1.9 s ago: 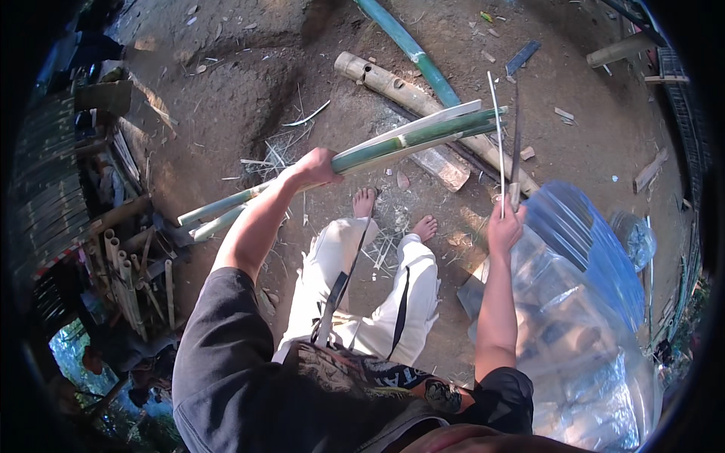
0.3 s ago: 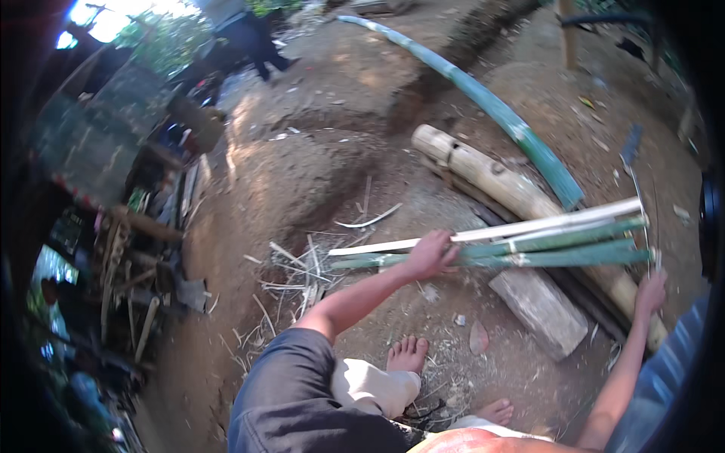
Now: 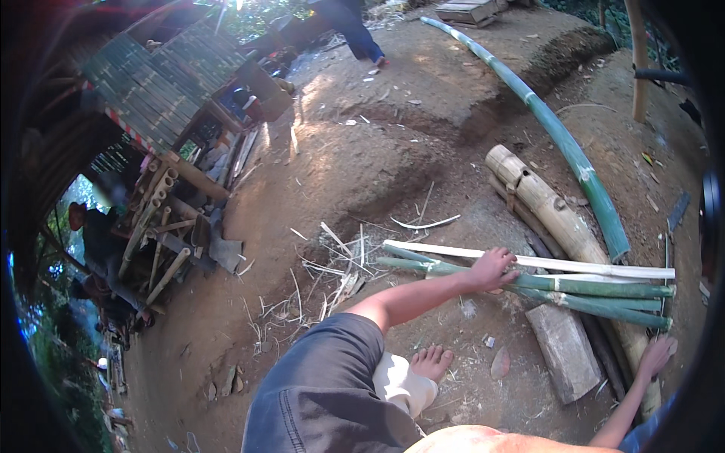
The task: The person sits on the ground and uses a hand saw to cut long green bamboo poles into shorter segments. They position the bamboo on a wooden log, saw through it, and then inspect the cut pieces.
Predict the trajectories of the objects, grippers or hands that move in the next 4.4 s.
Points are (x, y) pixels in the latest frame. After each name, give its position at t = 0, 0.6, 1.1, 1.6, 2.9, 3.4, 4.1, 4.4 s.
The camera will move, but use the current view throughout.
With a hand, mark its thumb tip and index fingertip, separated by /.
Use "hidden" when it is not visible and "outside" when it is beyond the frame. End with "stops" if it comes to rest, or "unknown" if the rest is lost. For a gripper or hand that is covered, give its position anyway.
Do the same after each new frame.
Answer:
bundle of split bamboo strips: (521, 277) (519, 278) (543, 286) (558, 287) stops
short green bamboo slat: (668, 317) (679, 316) (687, 314) hidden (560, 343) stops
long whittled bamboo strip: hidden hidden hidden (541, 345) (491, 305) stops
left hand: (516, 273)/(513, 261) (519, 267)/(522, 257) (509, 281)/(518, 267) (523, 345)/(525, 320) (481, 318)/(496, 299) (493, 313)/(496, 302) (491, 310)/(490, 306) (497, 314)/(491, 312)

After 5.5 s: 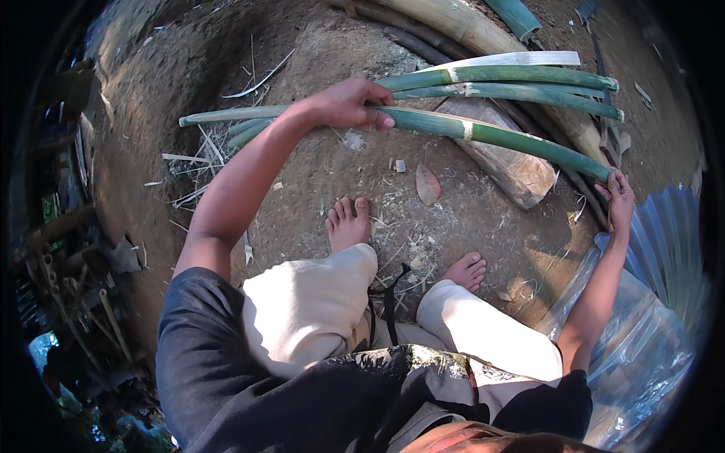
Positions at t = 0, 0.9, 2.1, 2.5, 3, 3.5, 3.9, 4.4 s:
short green bamboo slat: (504, 138) (594, 130) hidden hidden (342, 99) (403, 151) (383, 140) (430, 122)
long whittled bamboo strip: (385, 116) (449, 149) hidden hidden (519, 118) (542, 179) (534, 183) (545, 194)
left hand: (393, 125)/(389, 116) (431, 144)/(422, 145) unknown

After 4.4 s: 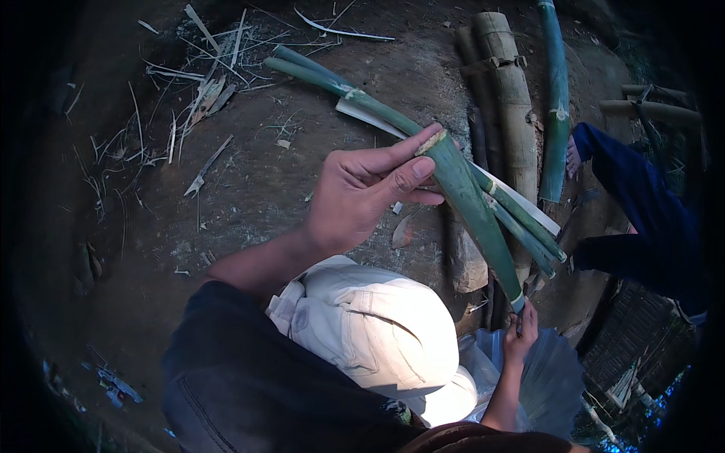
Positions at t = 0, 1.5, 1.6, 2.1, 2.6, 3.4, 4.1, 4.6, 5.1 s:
bundle of split bamboo strips: (413, 130) (413, 130) (413, 130) (413, 130) (413, 130) (413, 130) (409, 114) (330, 28) (247, 35)
short green bamboo slat: (481, 226) (456, 217) (448, 219) (417, 211) (426, 212) (463, 177) (548, 227) (550, 244) (527, 148)
long whittled bamboo strip: (520, 315) (512, 301) (514, 298) (477, 277) (476, 283) (464, 279) (489, 314) (497, 318) (518, 251)
left hand: (424, 165)/(438, 129) (400, 142)/(396, 129) (387, 138)/(382, 133) (322, 119)/(323, 119) (330, 91)/(329, 89) outside (464, 192)/(474, 154) (406, 84)/(400, 71) (284, 45)/(266, 47)
right hand: (518, 317)/(526, 299) (502, 308)/(511, 284) (494, 304)/(503, 277) (462, 272)/(477, 258) (468, 279)/(477, 263) (452, 264)/(481, 256) (487, 298)/(506, 300) (497, 305)/(512, 304) (507, 230)/(530, 221)

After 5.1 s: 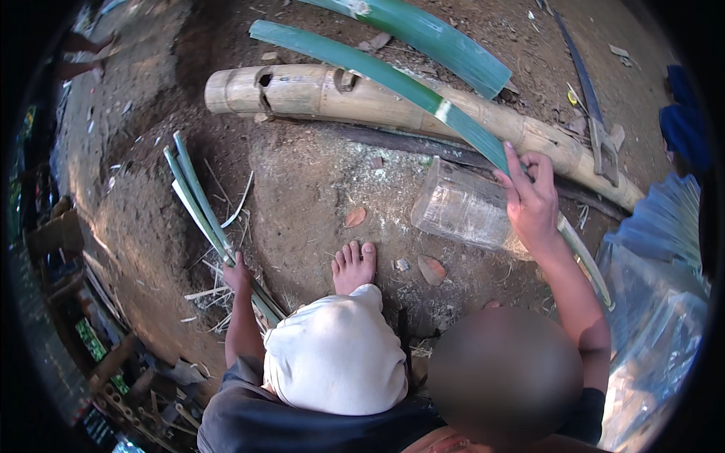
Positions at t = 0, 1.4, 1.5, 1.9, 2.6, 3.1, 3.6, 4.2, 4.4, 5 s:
bundle of split bamboo strips: (227, 251) (276, 354) stops
short green bamboo slat: (402, 85) (455, 248) (455, 254) (328, 282) (282, 322) (288, 347) (310, 334) (338, 283) (349, 268) (337, 314)
long whittled bamboo strip: (532, 193) (513, 271) (513, 277) (380, 245) (278, 245) (274, 277) (318, 253) (380, 224) (392, 190) (333, 243)
short wooden log block: (476, 210) (476, 210) (476, 210) (481, 211) (363, 242) (337, 298) (340, 300) (340, 300) (340, 300) (332, 307)
left hand: (238, 249)/(236, 260) (459, 254)/(499, 247) (457, 259)/(499, 252) (349, 264)/(366, 243) (281, 304)/(262, 288) (291, 318)/(274, 311) (325, 297)/(304, 287) (359, 309)/(313, 282) (347, 313)/(296, 293) (336, 346)/(301, 326)
right hand: (501, 179)/(507, 147) (485, 279)/(498, 263) (486, 278)/(501, 261) (483, 241)/(492, 187) (397, 254)/(354, 228) (366, 296)/(318, 292) (321, 280)/(311, 257) (388, 201)/(382, 182) (378, 208)/(371, 191) (332, 240)/(326, 226)

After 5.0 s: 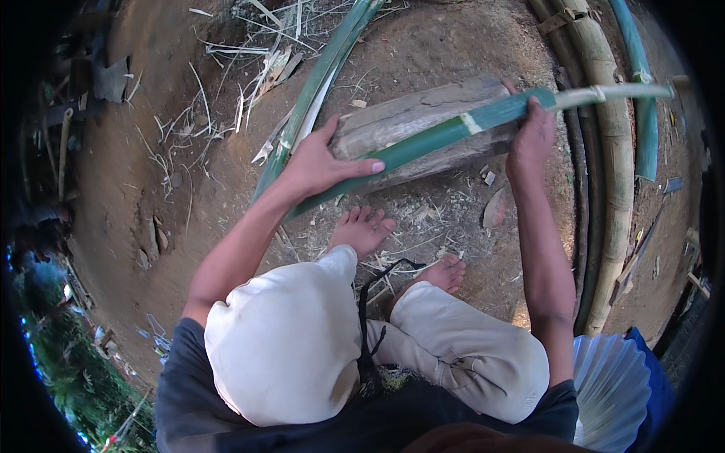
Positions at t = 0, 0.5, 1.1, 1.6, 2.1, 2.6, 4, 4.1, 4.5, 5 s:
short green bamboo slat: (425, 143) (340, 148) (343, 146) (336, 153) (338, 161) (338, 166) (351, 161) (345, 163) (346, 161) (320, 161)
long whittled bamboo strip: (560, 100) (426, 48) (427, 46) (412, 46) (398, 64) (393, 60) (409, 56) (407, 48) (425, 48) (429, 49)
short wooden log block: (425, 133) (353, 149) stops
left hand: (377, 169)/(333, 119) (309, 207)/(282, 184) (295, 240)/(275, 222) (300, 240)/(280, 224) (274, 259)/(270, 242) (278, 260)/(270, 243) (280, 255)/(275, 243) (277, 259)/(272, 248) (273, 255)/(283, 246) (234, 257)/(243, 246)
right hand: (536, 96)/(528, 87) (400, 60)/(396, 63) (399, 66)/(397, 69) (408, 54)/(417, 42) (437, 47)/(457, 20) (449, 40)/(447, 22) (458, 40)/(463, 16) (443, 44)/(455, 19) (434, 51)/(469, 28) (426, 52)/(430, 47)

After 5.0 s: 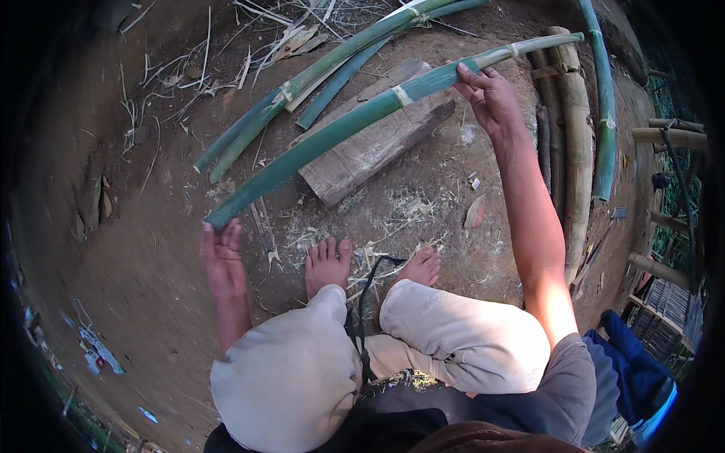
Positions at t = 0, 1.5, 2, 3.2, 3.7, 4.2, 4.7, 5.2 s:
short green bamboo slat: (346, 127) hidden (511, 107) (541, 111) (532, 91) (539, 92) stops
long whittled bamboo strip: (481, 60) outside (399, 124) (450, 99) (451, 92) (464, 88) (460, 91) (460, 94)
left hand: (203, 225)/(214, 215) outside (441, 123)/(429, 131) (481, 109)/(471, 107) (481, 102)/(472, 83) (484, 101)/(477, 82) (489, 86)/(475, 89) (475, 89)/(478, 84)

